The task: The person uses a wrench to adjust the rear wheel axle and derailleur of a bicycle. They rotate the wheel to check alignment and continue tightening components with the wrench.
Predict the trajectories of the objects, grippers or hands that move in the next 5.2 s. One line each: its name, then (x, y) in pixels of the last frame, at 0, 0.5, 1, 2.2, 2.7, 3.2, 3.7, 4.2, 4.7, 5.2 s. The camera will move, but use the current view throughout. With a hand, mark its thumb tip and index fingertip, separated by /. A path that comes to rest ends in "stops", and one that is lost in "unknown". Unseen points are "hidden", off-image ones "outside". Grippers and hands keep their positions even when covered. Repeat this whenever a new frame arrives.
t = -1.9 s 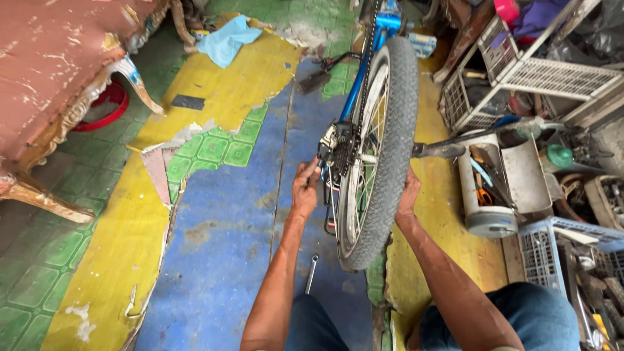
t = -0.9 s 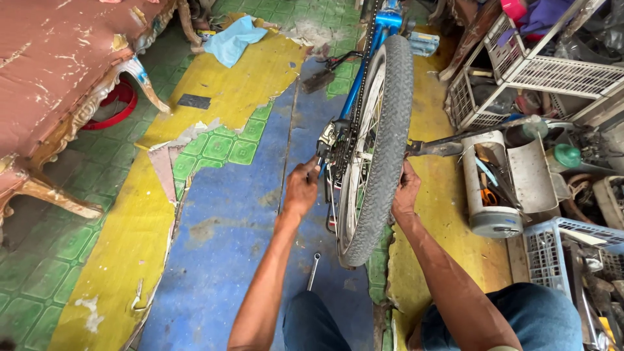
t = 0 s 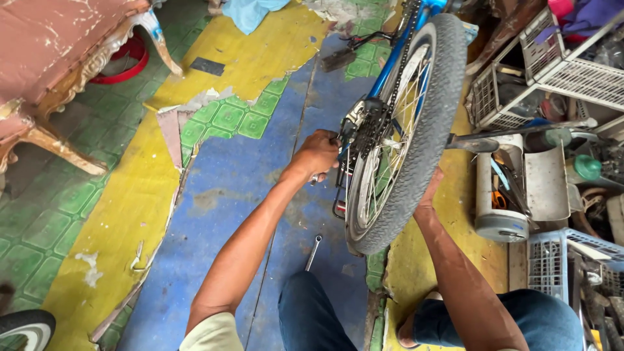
silver combination wrench: (323, 162) (335, 154) (336, 154) (337, 152) (342, 144) (334, 148) (332, 153) (312, 185) (304, 213) (312, 180)
left hand: (334, 145)/(341, 142) (341, 151)/(341, 130) (345, 153)/(349, 127) (341, 156)/(348, 131) (338, 148)/(348, 128) (345, 138)/(340, 131) (340, 140)/(341, 127) (315, 173)/(317, 165) (308, 202)/(307, 200) (316, 173)/(316, 173)
right hand: (417, 154)/(410, 155) (432, 158)/(406, 143) (432, 162)/(407, 147) (435, 175)/(414, 159) (437, 173)/(416, 158) (437, 174)/(417, 159) (436, 173)/(418, 159) (436, 175)/(419, 161) (442, 175)/(426, 162) (438, 172)/(423, 159)

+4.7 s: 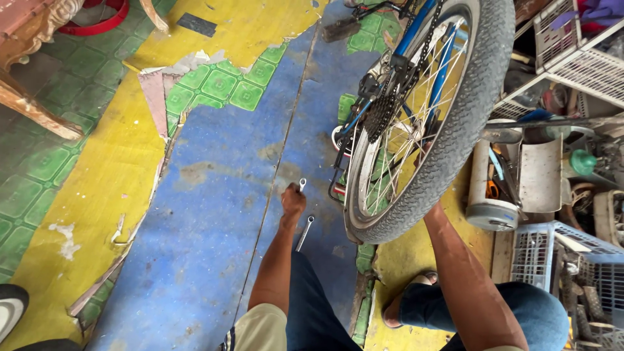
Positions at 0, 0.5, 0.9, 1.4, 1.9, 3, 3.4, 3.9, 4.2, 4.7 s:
silver combination wrench: (297, 193) (309, 159) (334, 129) (333, 130) (343, 127) (333, 128) (330, 128) (328, 128) (340, 124) (327, 131)
left hand: (302, 182)/(302, 179) (314, 151)/(313, 152) (349, 120)/(348, 111) (351, 121)/(351, 112) (345, 127)/(346, 117) (346, 123)/(347, 110) (349, 120)/(349, 106) (349, 123)/(352, 109) (348, 120)/(348, 114) (344, 110)/(347, 113)
right hand: (443, 162)/(427, 147) (440, 159)/(425, 144) (441, 158)/(427, 144) (439, 160)/(426, 147) (434, 158)/(421, 145) (433, 156)/(423, 144) (436, 160)/(426, 148) (433, 160)/(425, 149) stops

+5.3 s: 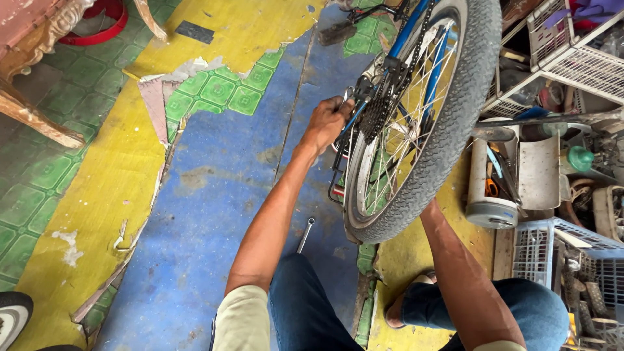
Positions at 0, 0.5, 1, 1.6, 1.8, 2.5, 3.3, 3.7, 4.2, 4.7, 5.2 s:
silver combination wrench: (333, 123) (332, 121) (330, 118) (338, 95) (347, 92) (349, 88) (348, 104) (341, 99) (338, 99) (329, 101) (315, 107)
black and silver rear derailleur: (371, 79) (371, 79) (371, 79) (369, 76) (368, 77) (369, 74) (371, 89) (365, 93) (354, 97) (351, 94) (342, 105)
left hand: (353, 98)/(347, 113) (356, 99)/(353, 97) (353, 97)/(355, 103) (377, 94)/(357, 98) (380, 104)/(358, 94) (378, 93)/(365, 76) (375, 102)/(365, 94) (371, 89)/(365, 98) (365, 75)/(366, 89) (352, 74)/(361, 90) (349, 91)/(353, 104)
right hand: (428, 157)/(422, 147) (426, 154)/(420, 146) (425, 156)/(420, 147) (424, 152)/(420, 145) (423, 154)/(418, 146) (419, 149)/(415, 142) (411, 147)/(408, 141) (411, 147)/(408, 142) (406, 140)/(404, 136) stops

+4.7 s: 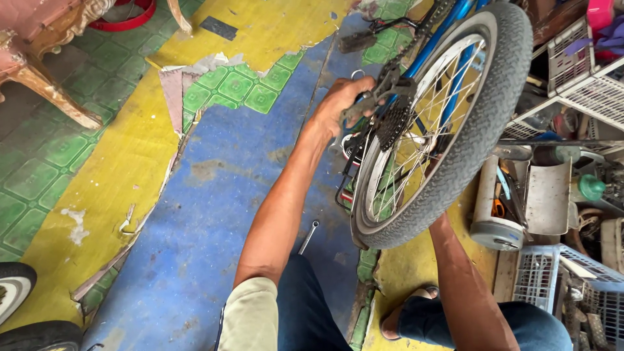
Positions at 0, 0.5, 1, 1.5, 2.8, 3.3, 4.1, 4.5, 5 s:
silver combination wrench: (347, 105) (332, 111) (312, 132) (311, 148) (346, 117) (345, 110) (335, 110) (330, 106) (334, 104)
long offset ring wrench: hidden hidden hidden hidden hidden hidden (418, 168) (418, 169) (409, 185)
black and silver rear derailleur: (371, 100) (361, 111) (342, 138) (344, 143) (351, 147) stops
left hand: (373, 81)/(380, 97) (368, 98)/(370, 111) (335, 148)/(339, 135) (339, 145)/(345, 137) (366, 112)/(364, 110) (371, 100)/(357, 112) (361, 104)/(352, 112) (355, 101)/(346, 109) (352, 101)/(344, 106)
right hand: (418, 148)/(416, 144) (416, 150)/(414, 148) (416, 154)/(415, 152) (422, 150)/(422, 148) (419, 158)/(418, 158) (423, 155)/(422, 156) (415, 162)/(422, 146) (415, 159)/(420, 147) (419, 165)/(413, 156)

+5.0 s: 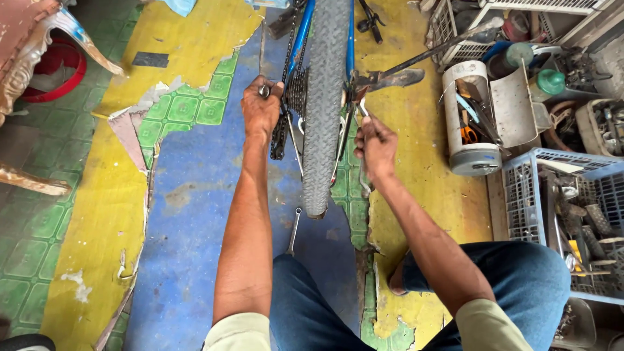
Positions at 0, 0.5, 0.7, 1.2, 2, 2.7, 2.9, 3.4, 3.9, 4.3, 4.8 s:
long offset ring wrench: (365, 144) (373, 145) (370, 143) (368, 132) (365, 117) (370, 88) (370, 106) (370, 145) (374, 145) (382, 137) (388, 135)
right hand: (365, 122)/(359, 115) (365, 114)/(359, 117) (364, 114)/(361, 110) (365, 116)/(366, 106) (367, 118)/(364, 112) (371, 96)/(361, 90) (376, 104)/(365, 100) (372, 108)/(359, 118) (365, 103)/(359, 112) (366, 98)/(357, 109) (376, 105)/(364, 117)

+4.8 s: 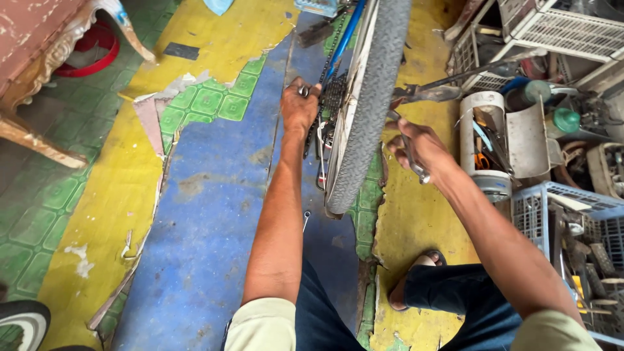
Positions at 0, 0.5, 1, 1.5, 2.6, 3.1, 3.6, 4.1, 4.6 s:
long offset ring wrench: (409, 149) (390, 141) (410, 67) (412, 76) (408, 159) (408, 154) (388, 153) (389, 120) (404, 128)
right hand: (402, 119)/(387, 129) (384, 145)/(383, 145) (405, 87)/(405, 74) (405, 91)/(403, 78) (400, 133)/(395, 148) (402, 121)/(387, 127) (389, 130)/(384, 133) (388, 120)/(388, 116) (397, 111)/(391, 118)

